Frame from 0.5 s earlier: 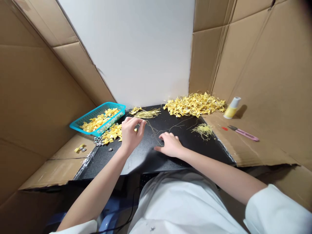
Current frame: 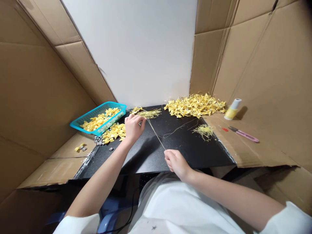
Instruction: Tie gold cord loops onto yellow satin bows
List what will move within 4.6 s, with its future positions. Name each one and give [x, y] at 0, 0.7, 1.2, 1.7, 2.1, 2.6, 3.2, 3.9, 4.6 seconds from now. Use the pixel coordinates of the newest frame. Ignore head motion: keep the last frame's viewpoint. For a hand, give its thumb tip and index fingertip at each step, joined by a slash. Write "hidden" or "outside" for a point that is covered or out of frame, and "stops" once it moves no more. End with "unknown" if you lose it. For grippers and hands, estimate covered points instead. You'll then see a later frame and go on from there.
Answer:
long gold cord: [156, 135] [172, 134] [176, 136] [167, 137] [159, 137] [158, 133] [157, 133] [158, 133] [171, 129]
left hand: [145, 118]/[144, 123] [140, 123]/[139, 127] [139, 122]/[138, 126] [139, 121]/[138, 124] [138, 121]/[138, 125] [135, 120]/[136, 123] [135, 120]/[136, 124] [145, 115]/[144, 119] [154, 123]/[151, 127]
right hand: [164, 154]/[171, 159] [203, 148]/[214, 155] [225, 160]/[237, 162] [212, 141]/[210, 135] [139, 126]/[139, 121] [156, 116]/[166, 118] [175, 120]/[182, 120] [143, 118]/[146, 121] [182, 129]/[185, 137]

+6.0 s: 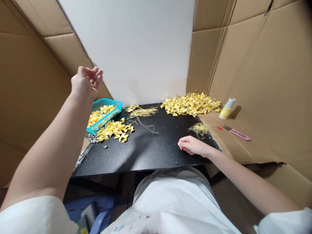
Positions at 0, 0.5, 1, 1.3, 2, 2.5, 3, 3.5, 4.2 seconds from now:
long gold cord: [132, 112] [122, 107] [125, 93] [136, 107] [143, 108] [158, 126] [169, 134] [148, 153] [148, 154]
left hand: [83, 70]/[91, 71] [98, 64]/[99, 65] [108, 53]/[110, 53] [117, 57]/[119, 58] [124, 68]/[127, 70] [142, 94]/[143, 95] [145, 117]/[144, 119] [107, 155]/[106, 158] [100, 163]/[104, 155]
right hand: [177, 146]/[183, 149] [168, 133]/[167, 129] [130, 101]/[131, 109] [146, 116]/[146, 113] [151, 127]/[149, 132] [169, 153]/[171, 161] [198, 158]/[204, 165] [186, 152]/[192, 156] [195, 150]/[194, 149]

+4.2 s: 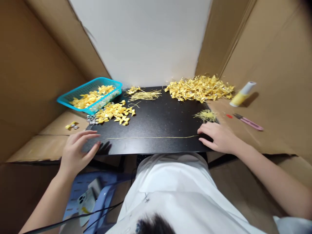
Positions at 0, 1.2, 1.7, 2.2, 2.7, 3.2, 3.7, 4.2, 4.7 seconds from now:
long gold cord: [150, 138] [146, 136] [147, 136] [148, 138] [141, 138] [153, 140] [152, 139] stops
left hand: [99, 144]/[103, 136] [187, 155]/[189, 137] [185, 154]/[187, 138] [180, 156]/[186, 143] [163, 158]/[170, 138] [92, 156]/[86, 139] [108, 152]/[109, 136] [106, 151]/[107, 136] [106, 151]/[107, 137]
right hand: [200, 137]/[199, 136] [195, 138]/[190, 134] [196, 138]/[189, 134] [196, 138]/[190, 134] [196, 138]/[190, 131] [195, 151]/[188, 145] [196, 151]/[189, 145] [200, 148]/[194, 143] [202, 146]/[197, 141]

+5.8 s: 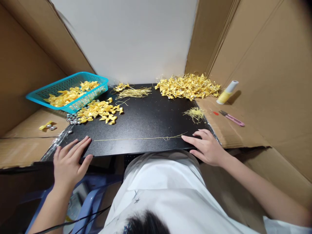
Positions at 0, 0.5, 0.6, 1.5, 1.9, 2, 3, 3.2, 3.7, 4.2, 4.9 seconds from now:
right hand: [191, 149]/[183, 137] [186, 147]/[180, 134] [189, 146]/[183, 133] [191, 140]/[187, 134] [180, 134]/[182, 134] [179, 135]/[182, 136] [186, 132]/[188, 135] [183, 136]/[178, 130] [186, 153]/[176, 139] [191, 154]/[183, 139] [190, 151]/[187, 131]

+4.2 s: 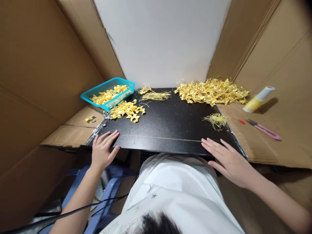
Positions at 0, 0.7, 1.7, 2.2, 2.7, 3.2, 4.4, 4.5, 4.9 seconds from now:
left hand: [117, 145]/[119, 133] [117, 144]/[118, 132] [116, 144]/[118, 131] [116, 144]/[118, 132] [116, 145]/[118, 132] [116, 144]/[118, 132] [116, 144]/[118, 131] [116, 144]/[118, 131] [111, 142]/[115, 131]
right hand: [208, 161]/[201, 144] [208, 157]/[205, 136] [206, 146]/[202, 143] [211, 145]/[208, 144] [204, 151]/[203, 142] [210, 150]/[208, 139] [209, 148]/[206, 137] [205, 146]/[201, 136] [230, 138]/[229, 133]

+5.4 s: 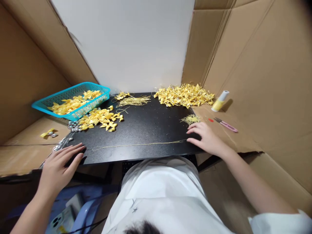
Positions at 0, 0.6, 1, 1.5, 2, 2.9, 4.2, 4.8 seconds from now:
long gold cord: [138, 145] [125, 146] [120, 146] [123, 145] [122, 146] [161, 132] stops
pink thread snips: [226, 125] [226, 125] [226, 125] [226, 125] [226, 125] [197, 132] stops
left hand: [81, 156]/[84, 149] [165, 146]/[167, 141] [172, 142]/[170, 144] [172, 139]/[169, 142] [170, 136]/[169, 140] [185, 121]/[181, 125] stops
right hand: [188, 138]/[187, 135] [174, 140]/[176, 143] [173, 139]/[175, 142] [173, 139]/[173, 141] [206, 125]/[206, 124] [195, 134]/[194, 135] [192, 127]/[192, 132] [191, 126]/[191, 131]

